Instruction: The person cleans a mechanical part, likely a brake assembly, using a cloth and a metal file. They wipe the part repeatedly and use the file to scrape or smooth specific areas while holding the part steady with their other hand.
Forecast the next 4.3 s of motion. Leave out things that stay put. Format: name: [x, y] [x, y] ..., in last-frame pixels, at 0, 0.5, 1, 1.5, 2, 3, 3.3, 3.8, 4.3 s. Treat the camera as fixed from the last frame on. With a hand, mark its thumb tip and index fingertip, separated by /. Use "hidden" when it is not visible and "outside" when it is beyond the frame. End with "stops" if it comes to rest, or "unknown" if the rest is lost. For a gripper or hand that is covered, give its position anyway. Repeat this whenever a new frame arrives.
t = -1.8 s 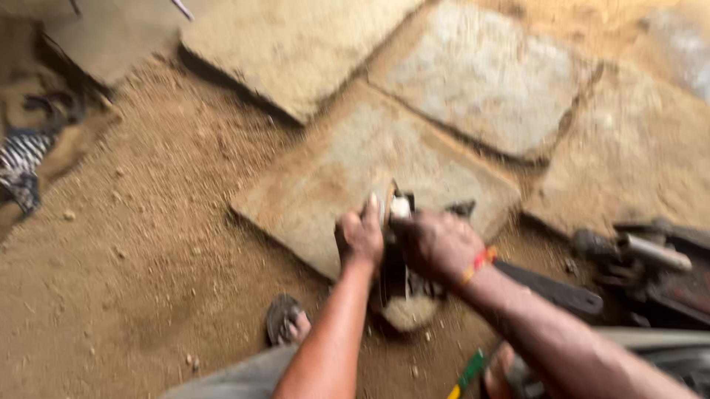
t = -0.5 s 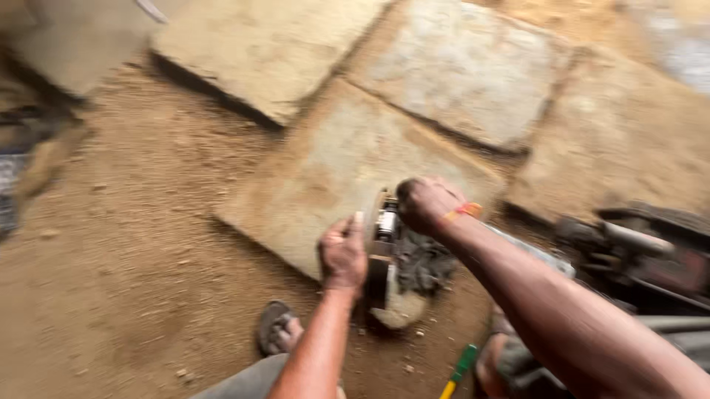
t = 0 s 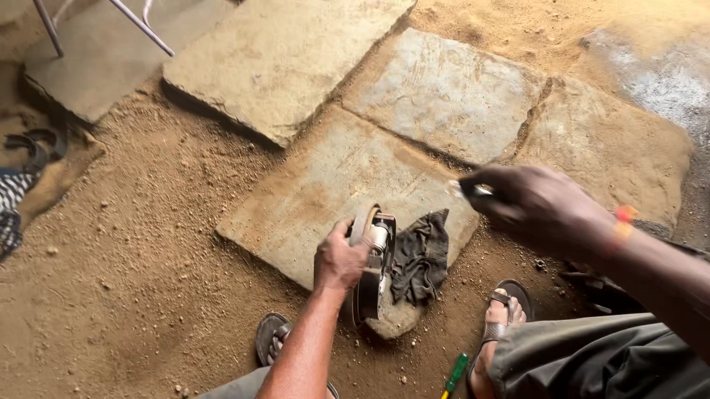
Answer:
round metal drum brake assembly: [373, 264] [381, 241] [380, 245] [376, 245] [377, 250] [376, 241] [376, 242] [376, 239] [369, 246]
flat metal file blade: [479, 191] [484, 167] [624, 243] [589, 250] [578, 250] [465, 195] [469, 195] [471, 202] [459, 202]
left hand: [369, 237]/[355, 228] [366, 243]/[359, 234] [372, 239]/[351, 225] [354, 211]/[353, 219] [354, 207]/[359, 219] [349, 203]/[352, 204] [341, 203]/[351, 213] [345, 203]/[356, 217] [334, 206]/[338, 225]
right hand: [467, 193]/[468, 186] [472, 169]/[461, 160] [450, 203]/[438, 189] [439, 225]/[422, 204] [432, 229]/[426, 216] [391, 190]/[391, 194] [383, 188]/[385, 192] [385, 188]/[385, 193] [371, 193]/[373, 194]

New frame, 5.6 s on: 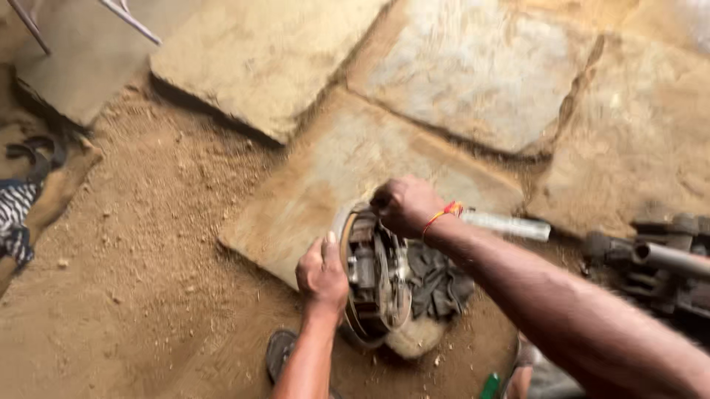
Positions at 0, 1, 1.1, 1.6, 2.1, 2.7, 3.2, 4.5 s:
flat metal file blade: [475, 219] [494, 238] [483, 233] [483, 243] [389, 224] [511, 205] [499, 238] [490, 325]
left hand: [329, 234]/[344, 248] [335, 234]/[340, 245] [332, 235]/[340, 250] [330, 235]/[346, 248] [332, 237]/[338, 248] [349, 229]/[365, 248] [344, 224]/[367, 233] [345, 233]/[361, 227]
right hand: [382, 209]/[380, 208] [383, 217]/[382, 215] [379, 211]/[380, 207] [379, 214]/[381, 212] [378, 222]/[380, 217] [369, 225]/[394, 227] [377, 229]/[385, 244] [465, 266]/[471, 271]

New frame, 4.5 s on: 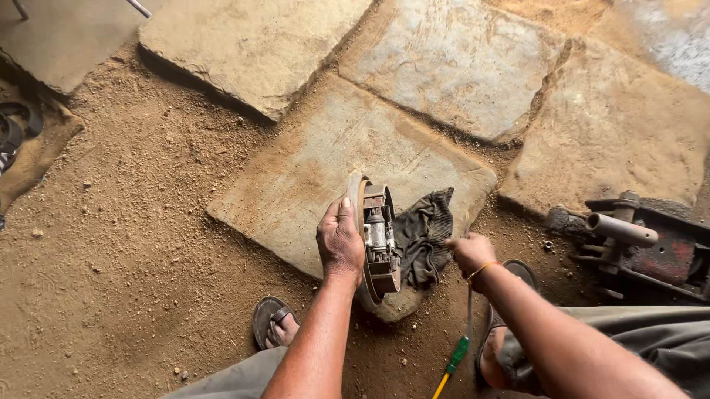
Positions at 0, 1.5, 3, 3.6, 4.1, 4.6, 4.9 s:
dark grey cloth rag: [423, 238] [416, 218] [382, 243] [379, 242] [380, 246] stops
flat metal file blade: [469, 297] [451, 281] [417, 223] [448, 245] [405, 203] [388, 196] [525, 260]
left hand: [343, 197]/[357, 195] [347, 196]/[356, 192] [371, 208]/[361, 199] [366, 206]/[359, 202] [372, 209]/[366, 203] [374, 209]/[368, 200] [360, 198]/[370, 208]
right hand: [447, 243]/[453, 249] [428, 227]/[431, 221] [375, 183]/[373, 173] [444, 177]/[423, 189] [399, 209]/[407, 193] [386, 204]/[392, 195] [379, 200]/[387, 193]

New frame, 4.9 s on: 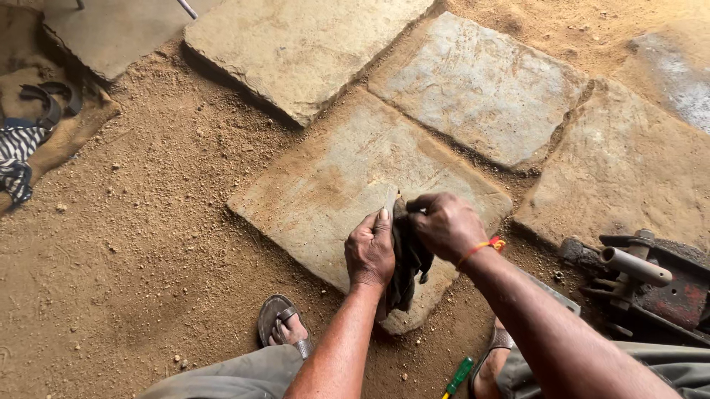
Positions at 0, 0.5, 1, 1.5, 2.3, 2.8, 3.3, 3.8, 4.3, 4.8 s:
round metal drum brake assembly: [394, 246] [396, 259] [383, 236] [398, 215] [386, 215] [394, 228] [393, 220] [399, 207] [403, 214] [405, 226]
dark grey cloth rag: [408, 260] [407, 264] [406, 248] [403, 243] [397, 219] [404, 204] [407, 207] [415, 198] [411, 183] [413, 187]
flat metal file blade: [544, 288] [519, 310] [493, 333] [502, 309] [481, 314] [482, 317] [484, 320] hidden hidden hidden
left hand: [385, 209]/[391, 220] [382, 206]/[393, 203] [350, 204]/[362, 205] [374, 191]/[393, 193] [366, 196]/[377, 202] [380, 192]/[391, 185] [379, 185]/[391, 182] [385, 209]/[389, 208] [393, 201]/[391, 195] [395, 195]/[396, 192]
right hand: [404, 213]/[411, 208] [400, 209]/[402, 208] [400, 280]/[387, 257] [408, 247]/[399, 234] [385, 251]/[387, 235] [408, 206]/[408, 189] [405, 254]/[398, 231] [416, 233]/[408, 216] [415, 203]/[414, 191] [418, 204]/[417, 195]

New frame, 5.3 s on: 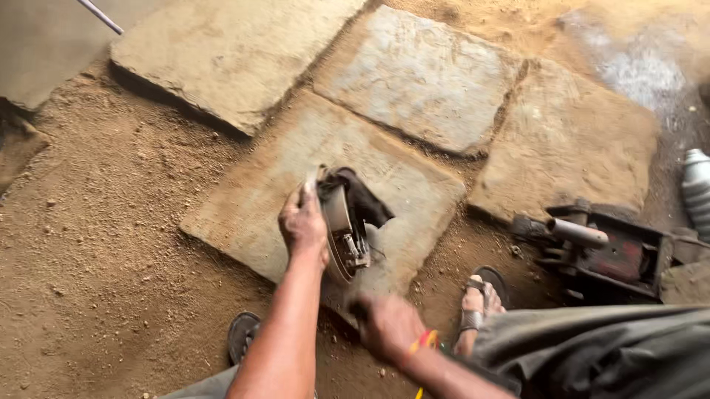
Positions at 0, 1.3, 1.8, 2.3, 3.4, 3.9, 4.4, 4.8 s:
round metal drum brake assembly: [339, 227] [343, 246] [346, 260] [348, 263] [350, 247] [346, 248] [344, 239] [346, 241]
dark grey cloth rag: [361, 197] [418, 249] [467, 241] stops
flat metal file blade: [455, 360] [467, 248] [455, 233] [470, 289] [426, 171] [399, 206] [384, 298] [381, 302]
left hand: [309, 193]/[317, 195] [309, 224]/[320, 224] [314, 239]/[325, 237] [321, 259]/[318, 247] [324, 235]/[323, 224] [321, 233]/[323, 223] [309, 232]/[313, 222] [318, 231]/[322, 223]
right hand: [370, 313]/[357, 302] [446, 200]/[439, 201] [425, 228]/[425, 244] [410, 223]/[408, 203] [426, 162]/[437, 157] [381, 213]/[390, 220] [359, 276]/[369, 275] [353, 280]/[361, 276]

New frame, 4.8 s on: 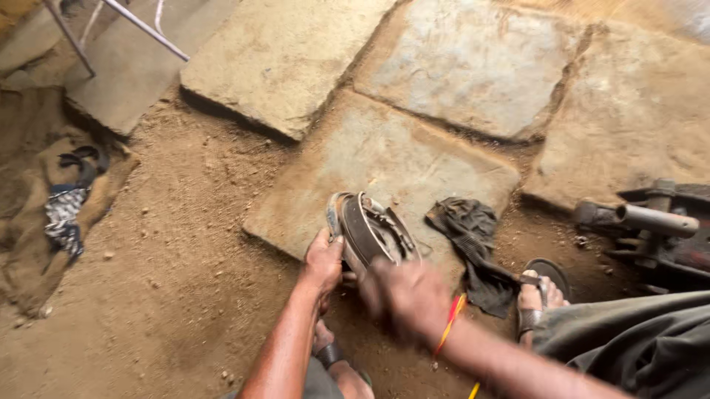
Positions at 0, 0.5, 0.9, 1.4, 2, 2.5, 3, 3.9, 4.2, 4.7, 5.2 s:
round metal drum brake assembly: [371, 242] [376, 238] [376, 235] [382, 254] [384, 258] [377, 266] [385, 268] [383, 267] [381, 261] [380, 258] [383, 254]
flat metal file blade: [392, 304] [393, 307] [402, 261] [378, 213] [400, 213] [393, 229] [405, 202] [438, 160] [417, 162] [399, 176] [418, 163]
left hand: [342, 234]/[348, 226] [355, 236]/[358, 227] [363, 235]/[358, 228] [365, 239]/[363, 225] [372, 250]/[367, 227] [360, 250]/[339, 246] [370, 239]/[358, 233] [374, 238]/[365, 235] [372, 237]/[367, 233] [367, 236]/[363, 231] [371, 236]/[366, 226]
right hand: [367, 282]/[376, 278] [369, 271]/[381, 272] [381, 246]/[389, 247] [371, 219]/[377, 226] [374, 218]/[378, 232] [387, 237]/[396, 247] [369, 232]/[371, 218] [381, 212]/[386, 199] [381, 192]/[389, 182] [379, 185]/[384, 179] [388, 182]/[395, 179]

